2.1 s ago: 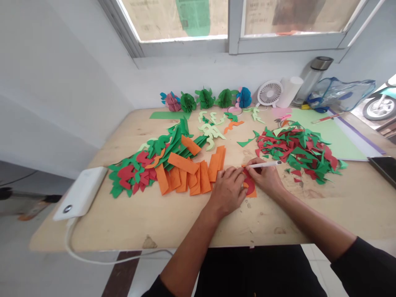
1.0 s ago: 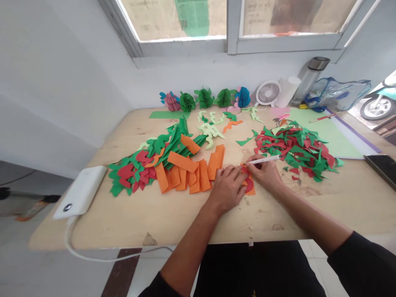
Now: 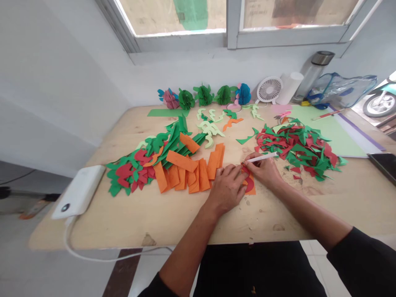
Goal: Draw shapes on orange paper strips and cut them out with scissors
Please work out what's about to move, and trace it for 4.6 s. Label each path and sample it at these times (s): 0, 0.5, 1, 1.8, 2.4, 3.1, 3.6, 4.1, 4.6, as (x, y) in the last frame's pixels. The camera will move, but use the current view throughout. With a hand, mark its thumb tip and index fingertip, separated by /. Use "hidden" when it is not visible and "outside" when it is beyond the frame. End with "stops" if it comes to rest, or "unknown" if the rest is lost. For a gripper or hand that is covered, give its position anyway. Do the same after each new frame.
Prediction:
white pen: (261, 158) (262, 158) (262, 158) (266, 164) (270, 168) (272, 171) stops
right hand: (246, 163)/(246, 163) (246, 163)/(247, 164) (247, 164)/(248, 165) (251, 167)/(251, 168) (254, 170)/(254, 171) (256, 172)/(256, 174) stops

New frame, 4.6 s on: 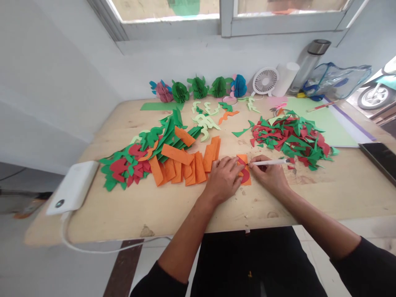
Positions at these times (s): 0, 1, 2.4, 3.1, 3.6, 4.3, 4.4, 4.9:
white pen: (269, 163) (267, 165) (272, 169) (278, 172) (265, 190) (265, 190) (268, 187) (276, 178)
right hand: (251, 164)/(252, 166) (250, 168)/(250, 169) (253, 171)/(253, 173) (257, 171)/(255, 170) (252, 182)/(243, 176) (252, 182)/(243, 177) (253, 180)/(244, 177) (256, 175)/(256, 176)

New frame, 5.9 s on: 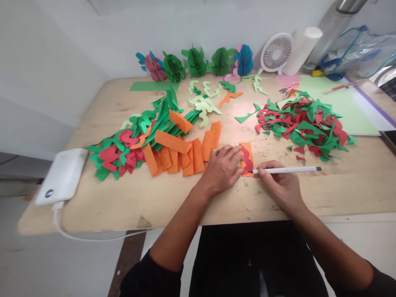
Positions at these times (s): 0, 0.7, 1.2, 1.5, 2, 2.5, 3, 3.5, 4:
white pen: (286, 170) (283, 183) (277, 192) (275, 190) (273, 189) (273, 188) (273, 188) (274, 186) (277, 180)
right hand: (259, 169)/(257, 173) (258, 176)/(251, 171) (257, 180)/(249, 173) (255, 179)/(246, 172) (254, 178)/(244, 171) (253, 178)/(244, 171) (253, 178)/(245, 171) (254, 178)/(246, 171) (252, 179)/(250, 179)

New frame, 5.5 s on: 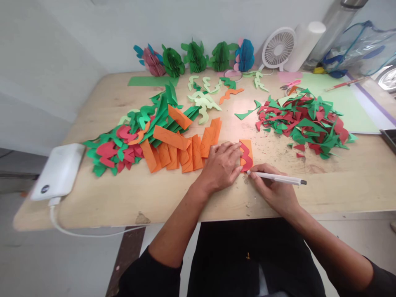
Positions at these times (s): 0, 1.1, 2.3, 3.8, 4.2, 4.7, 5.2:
white pen: (275, 177) (283, 172) (282, 168) (275, 161) (277, 168) (268, 181) (268, 183)
right hand: (252, 173)/(250, 177) (260, 169)/(258, 171) (260, 164)/(258, 165) (254, 158)/(253, 160) (257, 162)/(251, 160) (254, 172)/(243, 163) (253, 173)/(244, 162)

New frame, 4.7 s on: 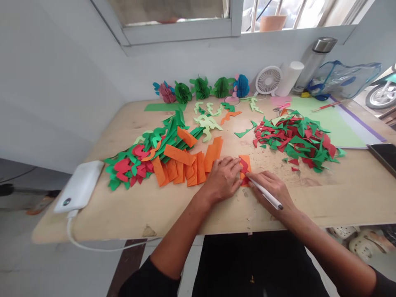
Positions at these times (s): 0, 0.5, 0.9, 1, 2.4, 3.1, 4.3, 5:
white pen: (265, 192) (265, 195) (266, 195) (266, 195) (273, 178) (262, 161) (264, 165) (267, 167)
right hand: (252, 184)/(242, 176) (252, 185)/(242, 176) (251, 184)/(243, 177) (251, 183)/(243, 176) (253, 172)/(248, 167) (243, 159)/(240, 162) (246, 163)/(244, 167) (248, 165)/(245, 166)

